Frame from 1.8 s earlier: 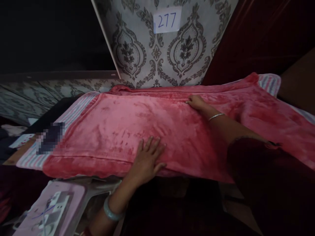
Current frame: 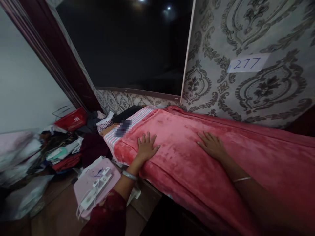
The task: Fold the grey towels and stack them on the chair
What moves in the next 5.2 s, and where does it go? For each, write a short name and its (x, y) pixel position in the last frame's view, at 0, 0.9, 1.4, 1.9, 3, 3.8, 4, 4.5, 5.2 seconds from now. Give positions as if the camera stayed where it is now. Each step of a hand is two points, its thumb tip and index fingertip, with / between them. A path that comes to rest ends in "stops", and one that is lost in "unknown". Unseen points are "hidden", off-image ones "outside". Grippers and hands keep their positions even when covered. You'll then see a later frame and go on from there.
pink fleece towel: (231, 172) (226, 175) (230, 173) (239, 172) (246, 173) (252, 176) (257, 176) (260, 181) (264, 184)
left hand: (160, 145)/(156, 135) (130, 135)/(129, 137) (133, 132)/(129, 133) (145, 121)/(142, 121) (184, 169)/(193, 168) (192, 179)/(204, 179) (201, 184)/(215, 182) (207, 191)/(224, 191) (212, 196)/(230, 197)
right hand: (197, 141)/(198, 133) (198, 141)/(198, 133) (196, 140)/(198, 132) (196, 139)/(197, 131) (196, 127)/(197, 119) (215, 126)/(218, 116) (226, 129)/(229, 118) (231, 132)/(232, 122) (239, 134)/(237, 125)

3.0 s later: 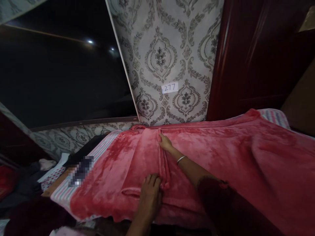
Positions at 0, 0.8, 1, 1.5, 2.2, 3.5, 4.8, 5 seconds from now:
pink fleece towel: (199, 164) (204, 164) (207, 163) (210, 166) (213, 166) (213, 167) (209, 164) (213, 165)
left hand: (156, 187)/(163, 182) (165, 194)/(173, 187) (172, 194)/(181, 185) (178, 199)/(188, 190) (183, 201)/(193, 192) (194, 201)/(198, 197) (147, 163)/(146, 159) (154, 166)/(150, 151)
right hand: (158, 141)/(157, 134) (171, 135)/(170, 126) (178, 135)/(177, 125) (182, 135)/(180, 128) (186, 136)/(183, 129) (189, 137)/(189, 131) unknown

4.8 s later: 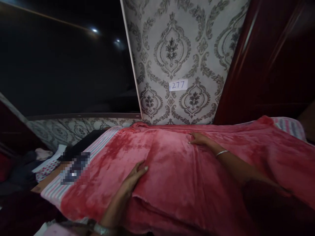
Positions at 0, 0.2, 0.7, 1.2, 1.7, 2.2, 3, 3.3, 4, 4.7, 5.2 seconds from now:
pink fleece towel: (221, 176) (221, 174) (188, 164) (187, 167) (186, 170) (192, 166) (200, 171) (212, 175) (222, 156) (221, 137) (219, 150)
left hand: (148, 166)/(147, 160) (156, 170)/(152, 153) (114, 155)/(112, 143) unknown

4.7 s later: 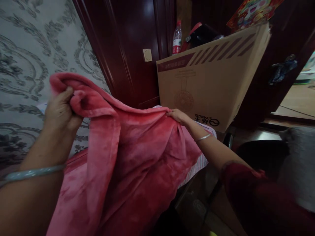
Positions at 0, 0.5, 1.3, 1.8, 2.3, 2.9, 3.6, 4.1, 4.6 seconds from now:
pink fleece towel: (106, 154) (119, 162) (123, 165) (112, 177) (100, 192) (98, 194) (107, 184) (100, 190) (94, 194)
left hand: (75, 89)/(73, 86) (135, 109)/(133, 107) (154, 113)/(151, 111) (162, 128)/(162, 129) (110, 230)/(111, 224) outside outside outside/(115, 230) outside/(95, 230)
right hand: (166, 116)/(165, 118) (177, 139)/(180, 141) (188, 136)/(188, 136) (172, 135)/(174, 129) (180, 138)/(185, 133) (195, 143)/(196, 140) (193, 140)/(195, 140) (196, 124)/(201, 124) (189, 109)/(187, 105)

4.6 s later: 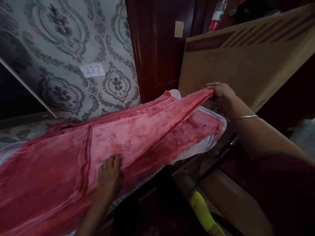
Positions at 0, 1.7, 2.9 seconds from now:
pink fleece towel: (118, 139) (123, 142) (125, 138)
left hand: (116, 169)/(120, 158) (110, 173)/(120, 164) (171, 136)/(174, 129)
right hand: (207, 90)/(207, 86) (204, 118)/(203, 118) (201, 118)/(201, 118)

